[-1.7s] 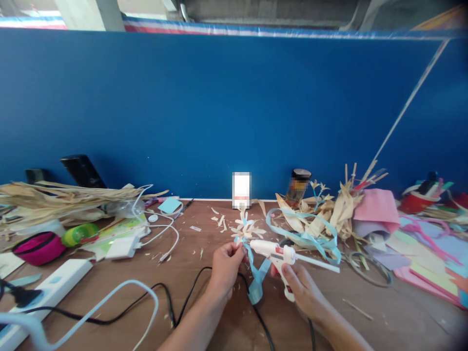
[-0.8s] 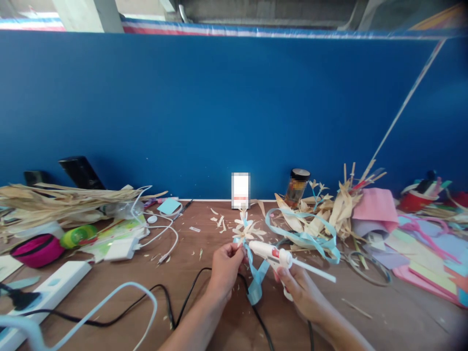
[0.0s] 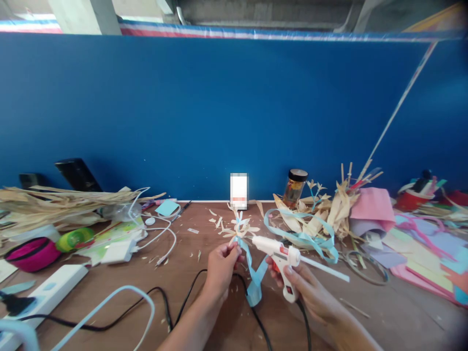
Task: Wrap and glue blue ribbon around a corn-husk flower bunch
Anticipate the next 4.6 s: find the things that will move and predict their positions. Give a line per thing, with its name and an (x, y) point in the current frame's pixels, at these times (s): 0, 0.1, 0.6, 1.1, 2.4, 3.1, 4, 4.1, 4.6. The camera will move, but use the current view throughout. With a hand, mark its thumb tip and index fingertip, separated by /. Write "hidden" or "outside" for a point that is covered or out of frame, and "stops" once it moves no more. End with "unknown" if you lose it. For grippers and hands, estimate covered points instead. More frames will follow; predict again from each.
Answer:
white hot glue gun: (283, 255) (284, 254) (279, 257) (278, 258) stops
right hand: (284, 266)/(270, 262) (285, 263)/(271, 267) (282, 264)/(274, 281) (279, 267)/(277, 284) (277, 272)/(278, 288) stops

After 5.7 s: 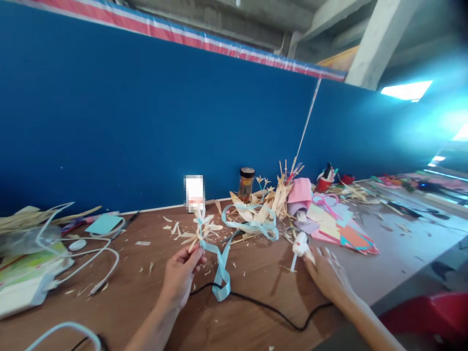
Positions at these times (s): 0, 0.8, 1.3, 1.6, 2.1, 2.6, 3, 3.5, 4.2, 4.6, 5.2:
white hot glue gun: (301, 247) (299, 246) (300, 243) (299, 242) (310, 241) (300, 247) stops
left hand: (204, 250)/(202, 247) (205, 252)/(203, 250) (205, 251)/(203, 249) (205, 251)/(202, 249) (205, 251)/(202, 249) (205, 251)/(202, 249) (204, 251)/(203, 250) (199, 249)/(199, 249) (198, 249)/(195, 248) (206, 259)/(205, 259) (201, 260)/(201, 260)
right hand: (308, 257)/(308, 251) (302, 251)/(297, 262) (304, 245)/(305, 262) (303, 245)/(307, 264) (309, 247)/(307, 259) (301, 260)/(307, 242) (229, 269)/(221, 267) (214, 243)/(213, 245) outside/(217, 342) (293, 282)/(286, 278) (305, 258)/(307, 253)

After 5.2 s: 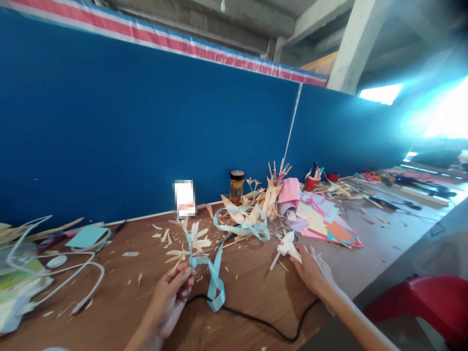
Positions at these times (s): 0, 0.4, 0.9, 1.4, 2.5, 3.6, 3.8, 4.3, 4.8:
white hot glue gun: (289, 247) (267, 198) (229, 162) (209, 229) (216, 242) (204, 249) stops
corn-husk flower bunch: (190, 244) (177, 238) (165, 216) (173, 228) (174, 233) stops
light blue ribbon: (216, 282) (214, 282) (206, 242) (192, 266) (186, 273) stops
left hand: (191, 267)/(191, 267) (182, 261)/(180, 260) (173, 233)/(172, 231) (179, 243)/(177, 241) (178, 249)/(178, 253) stops
right hand: (295, 256)/(296, 251) (265, 216)/(260, 208) (222, 173)/(230, 168) (208, 238)/(209, 224) (211, 251)/(208, 248) (207, 254)/(199, 263) stops

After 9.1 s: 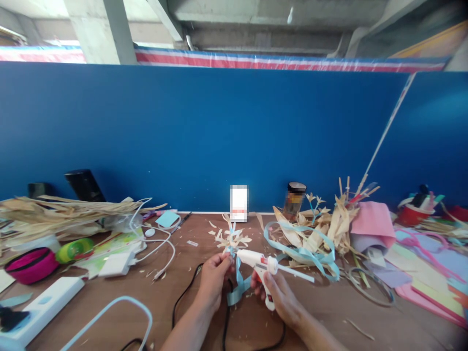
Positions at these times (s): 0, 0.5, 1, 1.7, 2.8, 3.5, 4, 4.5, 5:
white hot glue gun: (262, 263) (261, 264) (260, 266) (260, 266) (258, 266) (262, 263) (263, 263) (270, 255) (281, 248)
right hand: (264, 271)/(254, 280) (264, 273)/(256, 289) (261, 275)/(254, 293) (260, 276)/(253, 295) (259, 276)/(254, 299) (262, 273)/(258, 296) (259, 275)/(252, 276) (272, 261)/(258, 267) (287, 248)/(273, 252)

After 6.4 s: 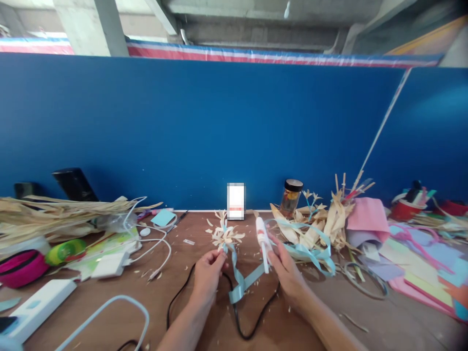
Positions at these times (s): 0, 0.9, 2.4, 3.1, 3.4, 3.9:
white hot glue gun: (268, 240) (256, 237) (265, 251) (257, 256) (258, 256) (262, 253)

